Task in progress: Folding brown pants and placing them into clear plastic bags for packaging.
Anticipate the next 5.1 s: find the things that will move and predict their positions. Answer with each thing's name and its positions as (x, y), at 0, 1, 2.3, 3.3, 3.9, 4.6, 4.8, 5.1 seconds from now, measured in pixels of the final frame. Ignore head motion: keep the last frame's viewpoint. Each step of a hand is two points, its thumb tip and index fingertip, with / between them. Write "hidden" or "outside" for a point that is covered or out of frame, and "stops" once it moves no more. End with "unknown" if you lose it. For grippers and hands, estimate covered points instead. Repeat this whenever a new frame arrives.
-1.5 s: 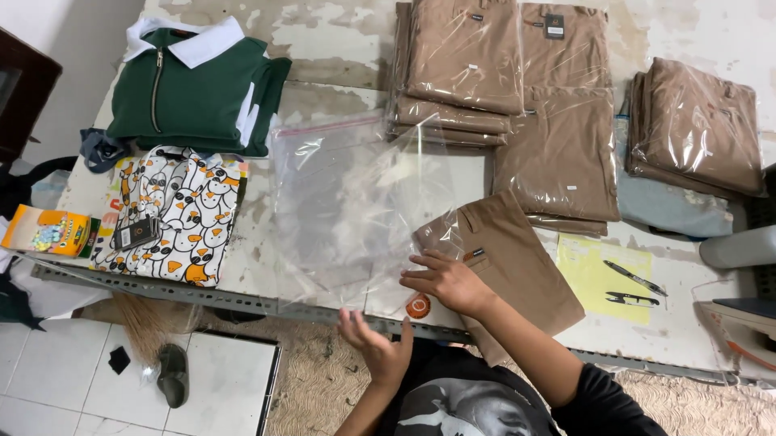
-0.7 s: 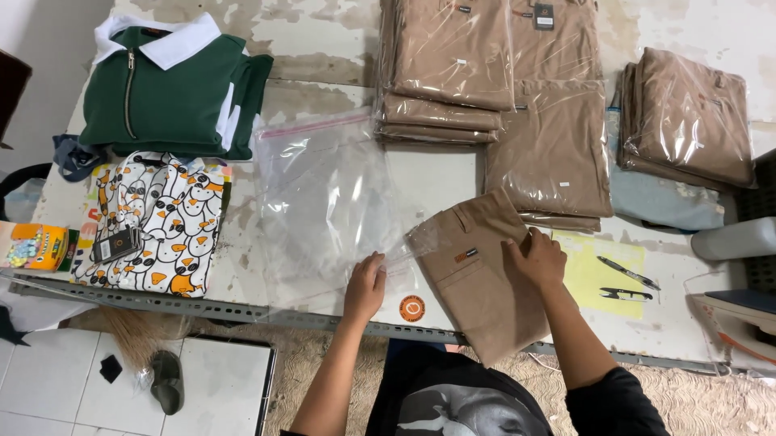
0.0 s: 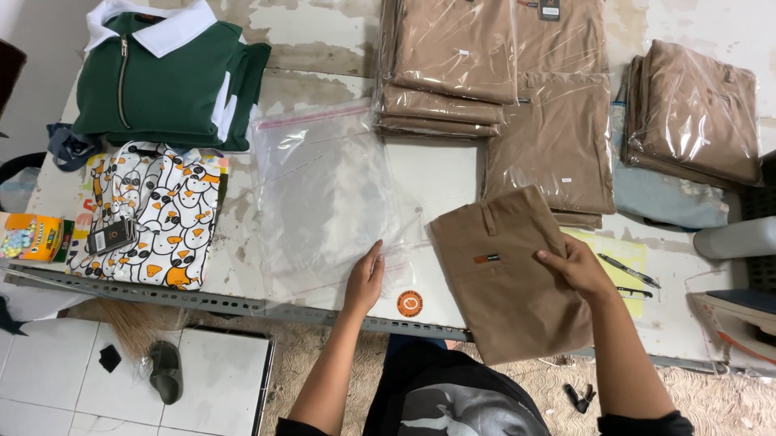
folded brown pants: (512, 276) (473, 306) (481, 284) (488, 279) (495, 274) (474, 277) stops
clear plastic bag: (346, 212) (357, 223) (350, 228) (348, 229) (339, 226) stops
left hand: (379, 255)/(380, 241) (402, 271)/(405, 248) (401, 289)/(402, 250) (377, 291)/(372, 287) (360, 278)/(361, 275) (384, 284)/(375, 289) (377, 289)/(378, 292) (389, 298)/(391, 298)
right hand: (536, 254)/(537, 244) (456, 266)/(461, 262) (465, 232)/(473, 223) (465, 325)/(433, 294) (475, 302)/(460, 272) (443, 305)/(417, 287) (438, 309)/(409, 286) (430, 306)/(408, 283)

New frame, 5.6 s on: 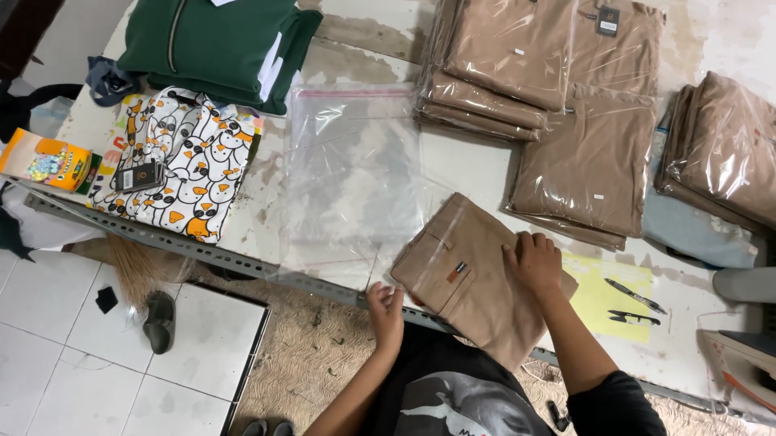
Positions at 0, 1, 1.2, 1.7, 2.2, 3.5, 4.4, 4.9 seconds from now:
folded brown pants: (480, 279) (467, 273) (463, 260) (444, 272) (443, 264) (442, 261) (435, 268) (443, 270)
clear plastic bag: (370, 212) (387, 194) (406, 173) (417, 171) (419, 163) (402, 159) (395, 176) (415, 191)
left hand: (402, 285)/(380, 282) (422, 249)/(397, 231) (413, 222)/(391, 206) (403, 232)/(385, 212) (405, 219)/(386, 207) (449, 205)/(459, 195) (368, 230)/(362, 232) (390, 246)/(383, 241)
right hand: (504, 246)/(522, 235) (505, 250)/(502, 238) (502, 244)/(499, 238) (490, 195)/(500, 187) (461, 212)/(464, 193) (454, 203)/(462, 191) (471, 202)/(465, 206) (490, 229)/(484, 217)

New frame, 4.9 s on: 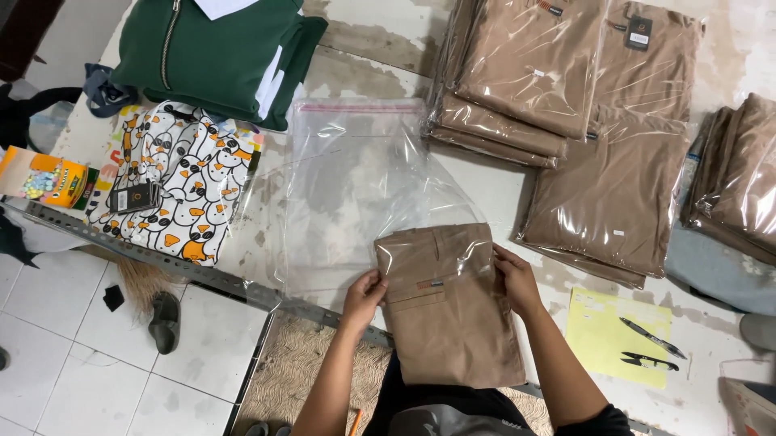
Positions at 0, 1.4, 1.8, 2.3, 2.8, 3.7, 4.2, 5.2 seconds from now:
folded brown pants: (446, 306) (435, 319) (446, 323) (450, 348) (452, 345) (460, 323) (451, 314) (447, 274)
clear plastic bag: (418, 220) (431, 260) (446, 258) (445, 310) (452, 331) (459, 320) (451, 312) (446, 276)
left hand: (390, 281)/(383, 272) (395, 336)/(387, 307) (394, 317)/(393, 313) (400, 376)/(404, 362) (404, 411)/(408, 381) (420, 347)/(404, 340) (385, 331)/(388, 332) (395, 365)/(395, 326)
right hand: (498, 264)/(492, 248) (479, 293)/(488, 260) (501, 277)/(516, 251) (495, 349)/(490, 330) (510, 384)/(498, 371) (501, 361)/(493, 355) (494, 381)/(517, 338) (483, 363)/(519, 314)

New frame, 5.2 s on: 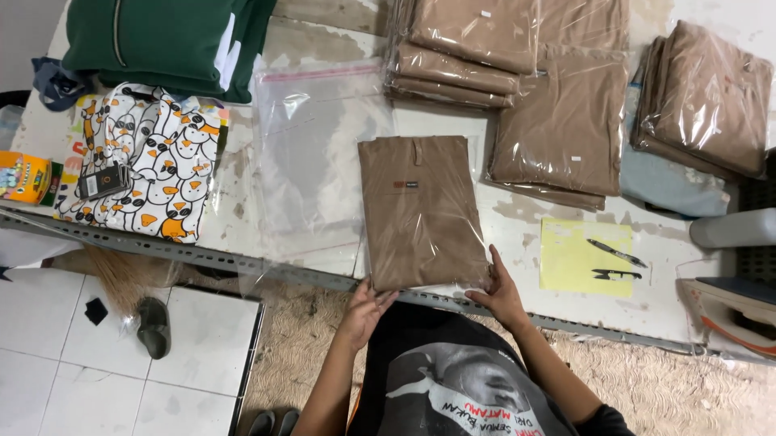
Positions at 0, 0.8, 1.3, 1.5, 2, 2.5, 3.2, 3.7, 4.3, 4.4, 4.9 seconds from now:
folded brown pants: (422, 213) (424, 215) (422, 215) (422, 215) (422, 215) (423, 222) (422, 186) (410, 197) stops
clear plastic bag: (422, 218) (424, 218) (423, 219) (423, 220) (423, 220) (424, 222) (426, 188) (413, 199) stops
left hand: (383, 307)/(379, 274) (396, 292)/(369, 267) (386, 294)/(385, 298) (388, 293)/(374, 270) (372, 303)/(370, 282) (392, 304)/(382, 290) (386, 225)/(375, 215) (391, 280)/(387, 255) (378, 281)/(369, 263) (372, 282)/(360, 266) (380, 279)/(381, 265)
right hand: (466, 295)/(494, 246) (469, 276)/(492, 261) (483, 281)/(489, 277) (483, 288)/(496, 264) (483, 297)/(484, 267) (432, 287)/(431, 261) (491, 249)/(491, 233) (469, 261)/(471, 241) (482, 255)/(483, 238) (497, 256)/(497, 250) (412, 277)/(411, 278)

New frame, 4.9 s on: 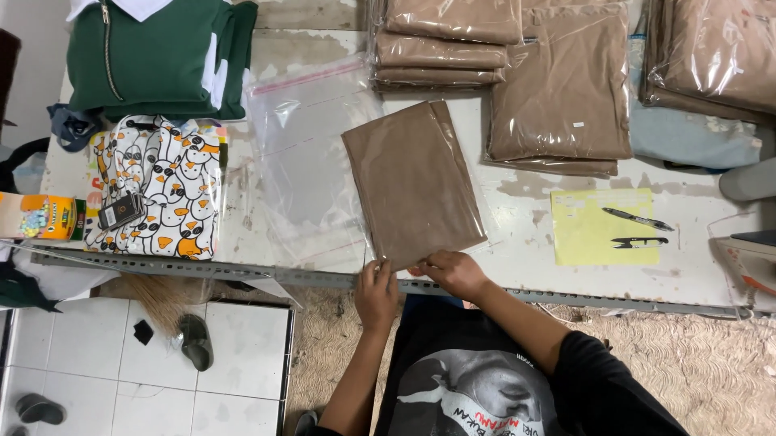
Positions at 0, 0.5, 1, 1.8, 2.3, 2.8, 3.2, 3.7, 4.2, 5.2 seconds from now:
clear plastic bag: (415, 188) (415, 185) (416, 189) (414, 186) (410, 191) (404, 194) (401, 194) (409, 199) (410, 200) (403, 199)
left hand: (390, 273)/(389, 259) (393, 272)/(389, 261) (385, 276)/(370, 264) (387, 289)/(386, 281) (386, 300)/(387, 293) (380, 303)/(385, 291) (381, 285)/(388, 289) (382, 289)/(385, 296) (372, 291)/(377, 297) (422, 273)/(438, 249)
right hand: (422, 267)/(421, 268) (418, 263)/(420, 259) (597, 255)/(583, 260) (401, 282)/(399, 279) (382, 295)/(380, 290) (382, 293)/(382, 292) (384, 293)/(380, 289) (503, 291)/(503, 303) (642, 310)/(667, 289) (427, 285)/(426, 281)

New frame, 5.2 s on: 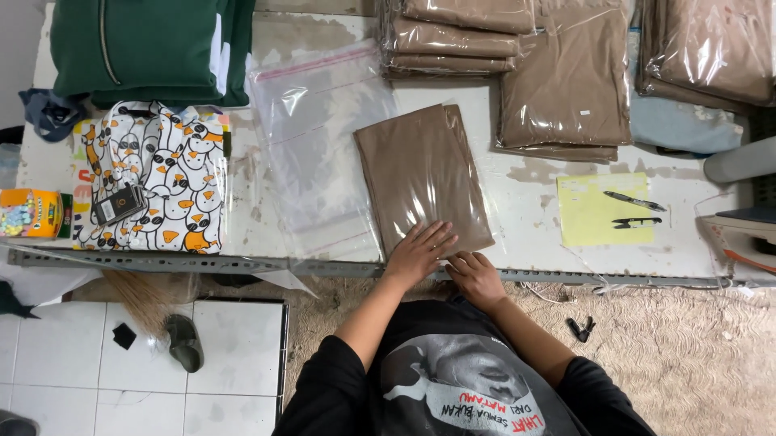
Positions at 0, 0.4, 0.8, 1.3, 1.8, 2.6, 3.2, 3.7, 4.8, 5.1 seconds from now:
left hand: (441, 259)/(459, 236) (441, 260)/(456, 238) (436, 290)/(429, 269) (415, 265)/(419, 251) (418, 260)/(425, 255) (407, 278)/(425, 263) (416, 291)/(421, 278) (408, 289)/(408, 288) (433, 285)/(426, 285) (458, 262)/(461, 250)
right hand: (448, 271)/(446, 267) (446, 270)/(445, 266) (444, 272)/(443, 270) (462, 255)/(458, 246) (465, 253)/(467, 255) (485, 256)/(478, 251) (479, 270)/(473, 254) (485, 275)/(483, 259) (480, 269)/(475, 260) (479, 267)/(473, 259)

